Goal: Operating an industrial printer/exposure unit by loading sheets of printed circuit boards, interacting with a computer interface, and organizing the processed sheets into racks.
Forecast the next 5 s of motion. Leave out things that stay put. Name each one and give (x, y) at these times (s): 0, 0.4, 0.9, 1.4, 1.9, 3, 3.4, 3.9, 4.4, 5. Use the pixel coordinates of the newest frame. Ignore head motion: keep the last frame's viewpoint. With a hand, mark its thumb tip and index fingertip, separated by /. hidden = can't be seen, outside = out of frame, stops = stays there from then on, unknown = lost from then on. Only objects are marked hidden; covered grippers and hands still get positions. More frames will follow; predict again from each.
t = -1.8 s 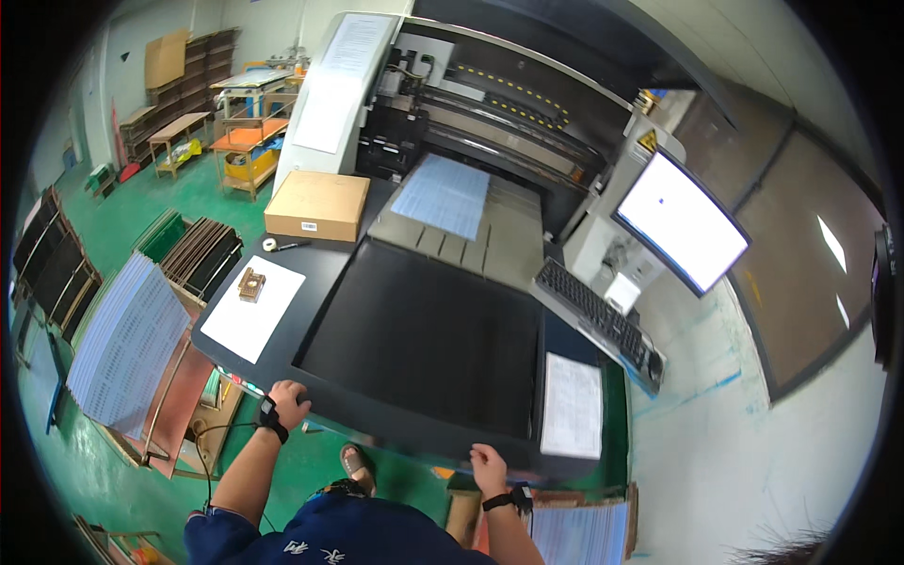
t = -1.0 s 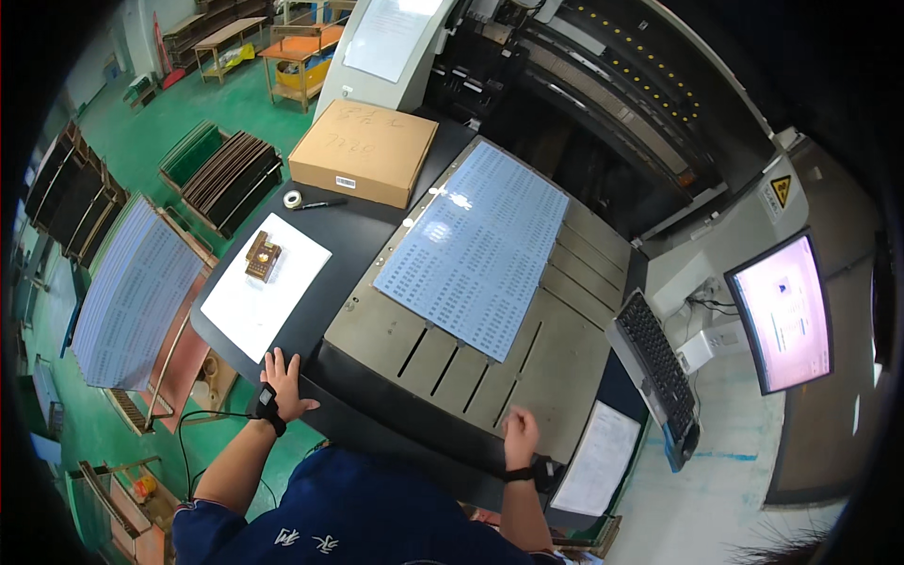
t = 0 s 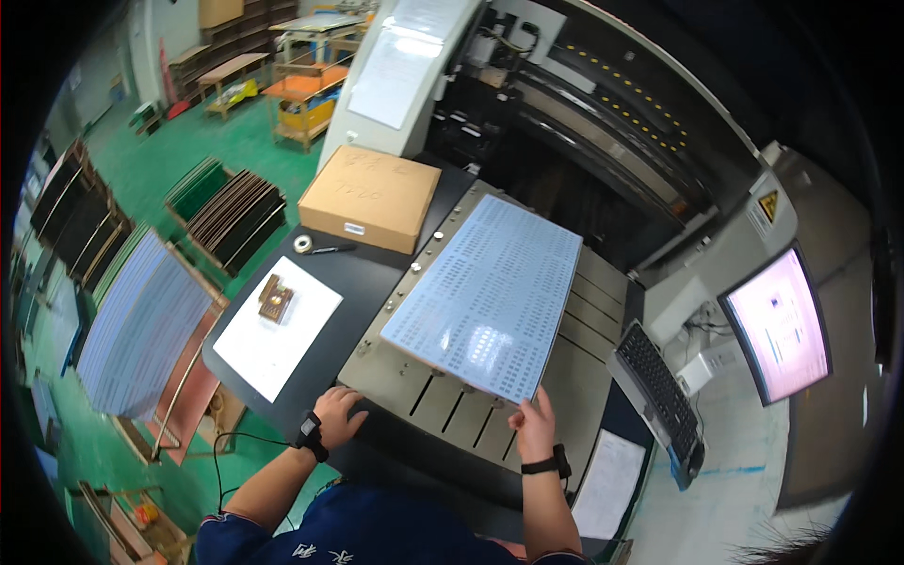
light blue circuit board panel: (489, 292) (511, 390) (512, 366) (487, 290) (484, 283) (480, 278) (480, 278) (480, 278) (480, 278) hidden
left hand: (362, 417)/(357, 397) (415, 347)/(408, 324) (419, 328)/(417, 341) (355, 429)/(350, 430) (357, 424)/(350, 427) (354, 424)/(349, 424) (354, 444)/(352, 429) (315, 547)/(311, 546) outside outside
right hand: (527, 401)/(533, 384) (629, 527)/(618, 493) (529, 479)/(525, 470) (523, 395)/(517, 392) (500, 409)/(502, 390) (500, 450)/(504, 436) (498, 460)/(499, 449) (491, 490)/(494, 481) (498, 461)/(503, 451) (268, 529)/(268, 522)

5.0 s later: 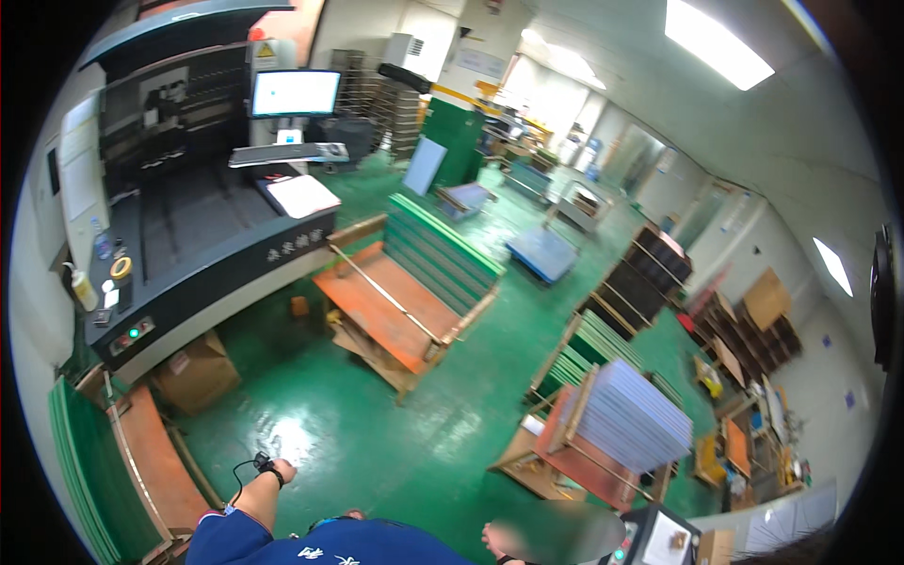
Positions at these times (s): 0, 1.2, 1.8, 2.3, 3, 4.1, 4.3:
left hand: (298, 471)/(292, 470) (299, 413)/(299, 420) (229, 427)/(230, 433) (173, 302)/(172, 305) (157, 301)/(156, 310) (161, 292)/(163, 302) (161, 290)/(162, 301)
right hand: (488, 532)/(487, 528) (391, 349)/(392, 354) (354, 335)/(355, 340) (281, 241)/(278, 240) (270, 239)/(268, 240) (280, 234)/(277, 235) (280, 235)/(277, 235)

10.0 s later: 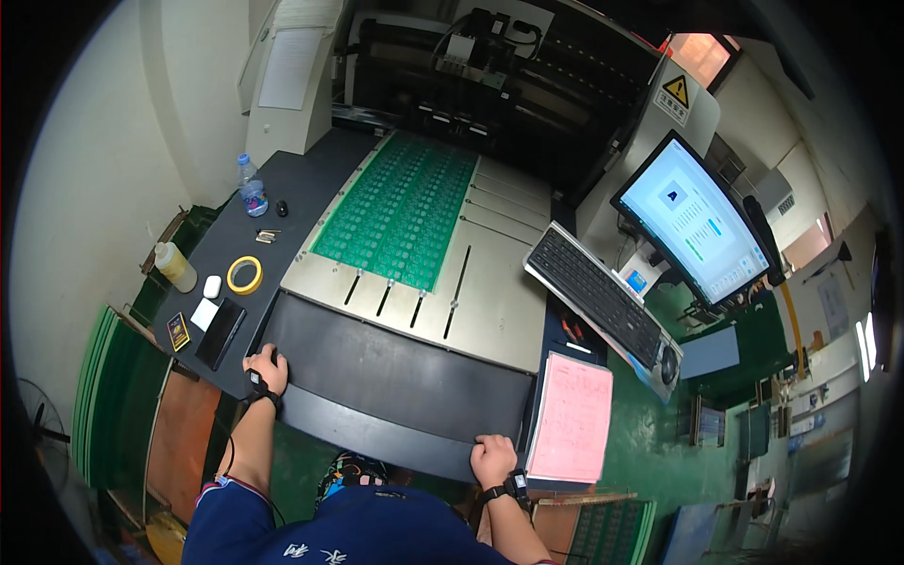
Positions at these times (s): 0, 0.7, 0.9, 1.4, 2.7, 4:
left hand: (279, 356)/(272, 350) (278, 360)/(272, 360) (279, 359)/(274, 360) (272, 359)/(267, 360) (274, 357)/(270, 362) (287, 363)/(285, 369)
right hand: (485, 444)/(480, 441) (484, 445)/(480, 442) (485, 444)/(481, 440) (479, 444)/(476, 440) (479, 443)/(475, 440) (463, 383)/(461, 381)

